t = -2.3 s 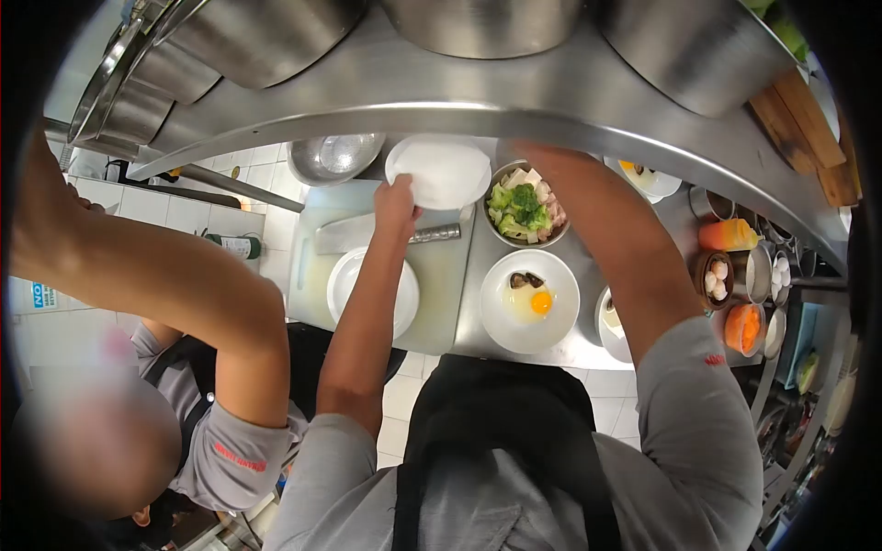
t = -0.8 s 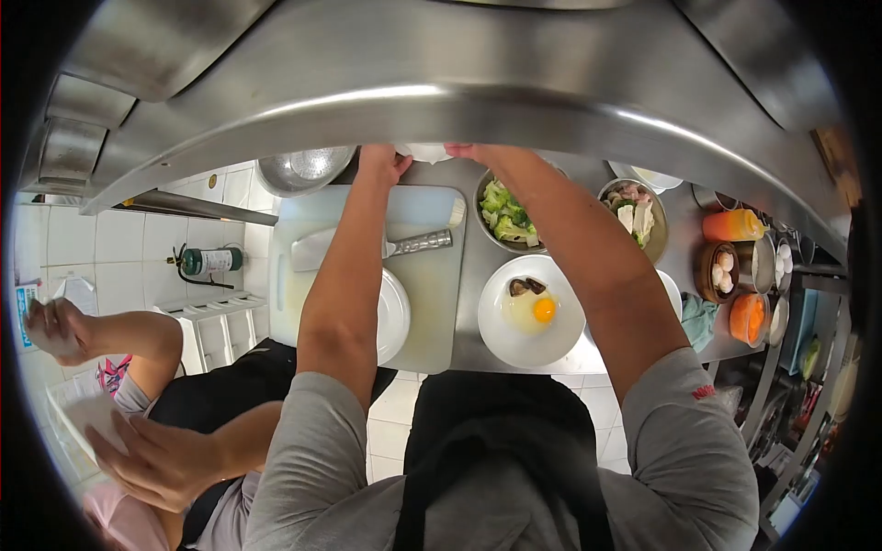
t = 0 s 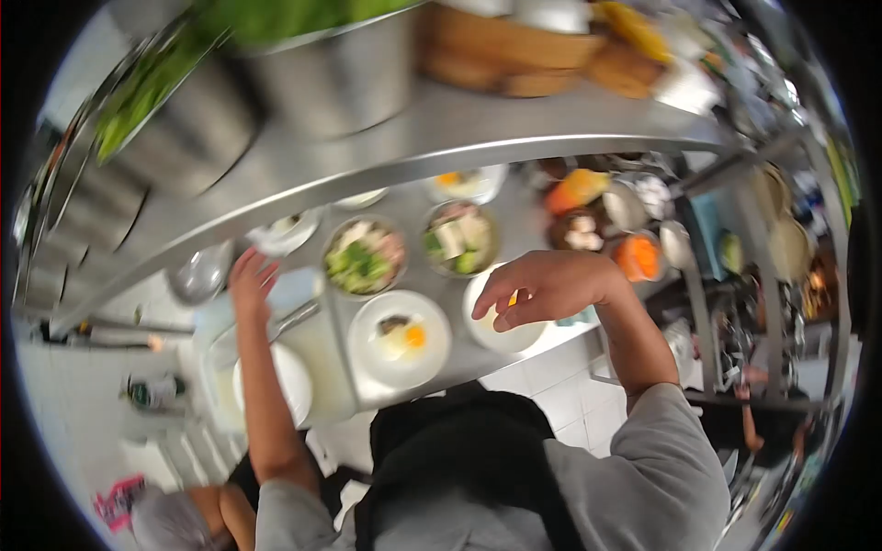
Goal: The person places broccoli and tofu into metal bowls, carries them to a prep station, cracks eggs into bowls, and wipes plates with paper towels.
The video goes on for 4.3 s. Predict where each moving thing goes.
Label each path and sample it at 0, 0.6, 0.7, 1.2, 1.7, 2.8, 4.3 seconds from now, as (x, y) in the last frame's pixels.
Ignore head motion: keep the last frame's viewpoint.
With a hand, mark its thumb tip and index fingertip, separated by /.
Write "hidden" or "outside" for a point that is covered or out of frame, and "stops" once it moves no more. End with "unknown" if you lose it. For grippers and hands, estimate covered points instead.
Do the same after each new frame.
white bowl with egg and mushrooms: (358, 197) (358, 197) (358, 197) (358, 197) (358, 197) (343, 176) (388, 155)
white plate: (276, 386) (276, 386) (276, 386) (276, 386) (266, 393) (263, 396) (367, 182)
white paper towel: hidden (685, 55) (684, 55) (539, 163) (251, 403) (266, 391) (363, 183)
left hand: (257, 256)/(254, 247) (293, 273)/(292, 267) (272, 298)/(271, 292) (252, 430)/(244, 438) (265, 419)/(258, 430) (253, 419)/(256, 414) (349, 190)/(345, 194)
right hand: (499, 327)/(486, 317) (670, 50)/(668, 45) (673, 50)/(670, 48) (748, 141)/(759, 118) (307, 389)/(300, 385) (364, 168)/(381, 164) (422, 143)/(419, 143)

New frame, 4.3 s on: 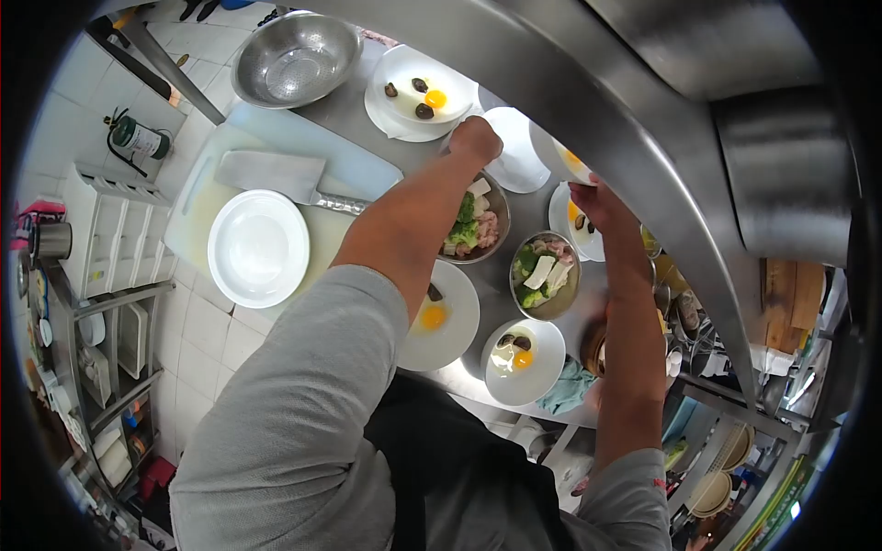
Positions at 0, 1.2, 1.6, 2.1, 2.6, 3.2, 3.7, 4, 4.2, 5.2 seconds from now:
white bowl with egg and mushrooms: (562, 154) (534, 147) stops
white plate: (259, 248) (259, 248) (259, 247) (237, 279) (232, 320) (361, 379) (372, 385) (289, 329) (252, 339) (400, 326)
white paper towel: (513, 149) (473, 151) hidden hidden hidden hidden hidden hidden hidden hidden
white paper towel: hidden hidden hidden hidden (788, 338) (756, 458) (351, 366) (291, 313) (254, 327) (385, 325)
left hand: (490, 138)/(480, 136) (366, 175)/(348, 146) (218, 251)/(204, 246) (199, 267)/(201, 246) (212, 322)/(221, 295) (280, 306)/(323, 286) (281, 307)/(342, 295) (228, 304)/(249, 292) (199, 319)/(218, 309) (377, 307)/(388, 312)
right hand: (590, 173)/(585, 168) (568, 251)/(563, 230) (629, 447)/(636, 409) (791, 313)/(792, 311) (799, 317)/(796, 313) (736, 482)/(753, 467) (367, 393)/(369, 378) (451, 388)/(466, 374) (435, 362)/(437, 360) (447, 362)/(450, 349)

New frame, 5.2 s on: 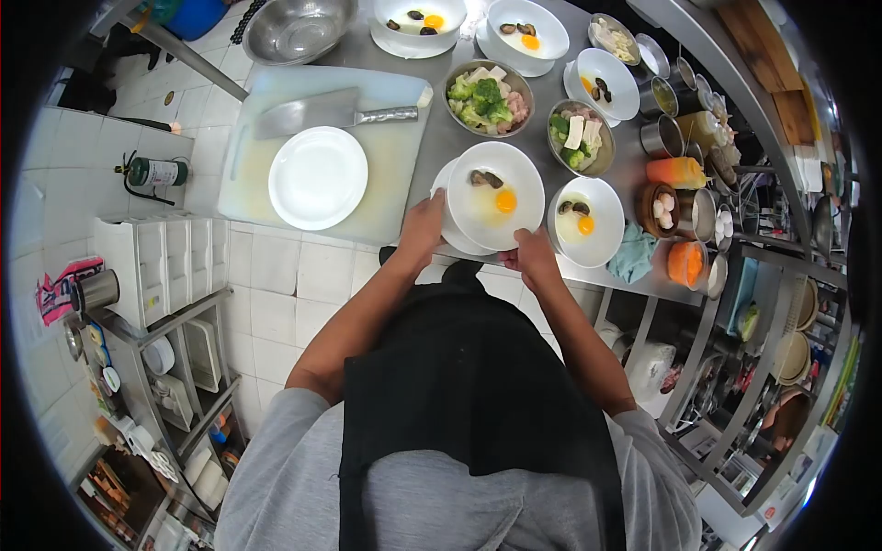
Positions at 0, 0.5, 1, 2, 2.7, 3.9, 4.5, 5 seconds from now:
white bowl with egg and mushrooms: (587, 222) (587, 222) (587, 222) (587, 222) (587, 222) (587, 222) (633, 234) (643, 244)
white plate: (318, 178) (318, 178) (311, 177) (334, 208) (400, 209) (510, 208) (569, 278) (576, 241)
white paper towel: hidden hidden hidden (813, 141) (832, 160) (515, 209) (574, 276) (579, 240)
left hand: (441, 192)/(452, 200) (369, 192)/(346, 167) (280, 203)/(275, 201) (297, 248)/(299, 193) (367, 224)/(371, 184) (479, 193)/(470, 167) (550, 260)/(551, 237) (559, 240)/(554, 226)
right hand: (518, 232)/(517, 224) (534, 254)/(533, 257) (839, 185)/(837, 180) (812, 136)/(809, 129) (838, 168)/(835, 160) (654, 229)/(672, 215) (648, 265)/(645, 257) (661, 271)/(657, 261)

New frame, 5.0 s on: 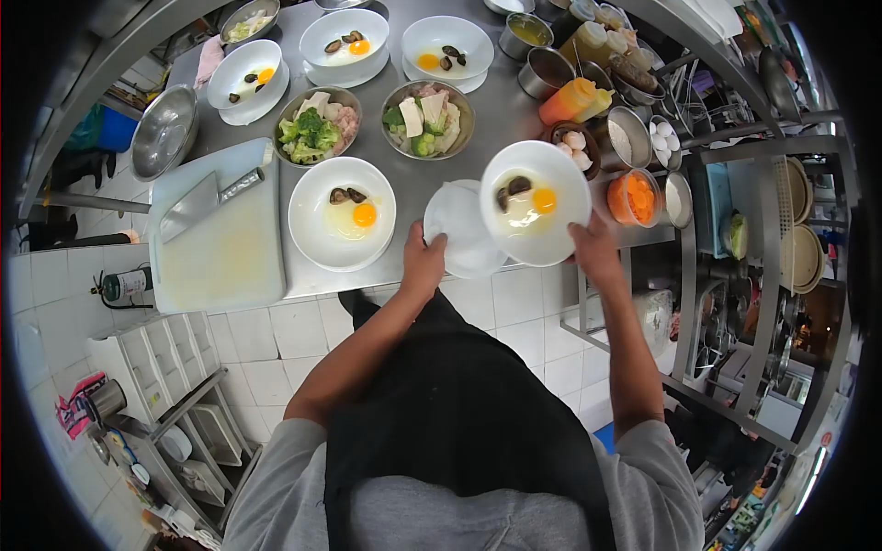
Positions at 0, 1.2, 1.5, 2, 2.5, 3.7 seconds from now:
white bowl with egg and mushrooms: (446, 51) (446, 51) (446, 51) (445, 16) stops
white bowl with egg and mushrooms: (535, 202) (474, 213) stops
white paper towel: (466, 226) (420, 214) (420, 214) (420, 214) (420, 214) (425, 206)
left hand: (442, 235)/(436, 222) (448, 269)/(441, 244) (377, 314)/(381, 292) (354, 339)/(359, 318) (337, 327)/(346, 307) (323, 266)/(322, 259)
right hand: (574, 224)/(568, 214) (503, 103)/(498, 106) (470, 81)/(467, 83) (463, 49)/(460, 54) (372, 20)/(373, 35) (490, 185)/(485, 160)

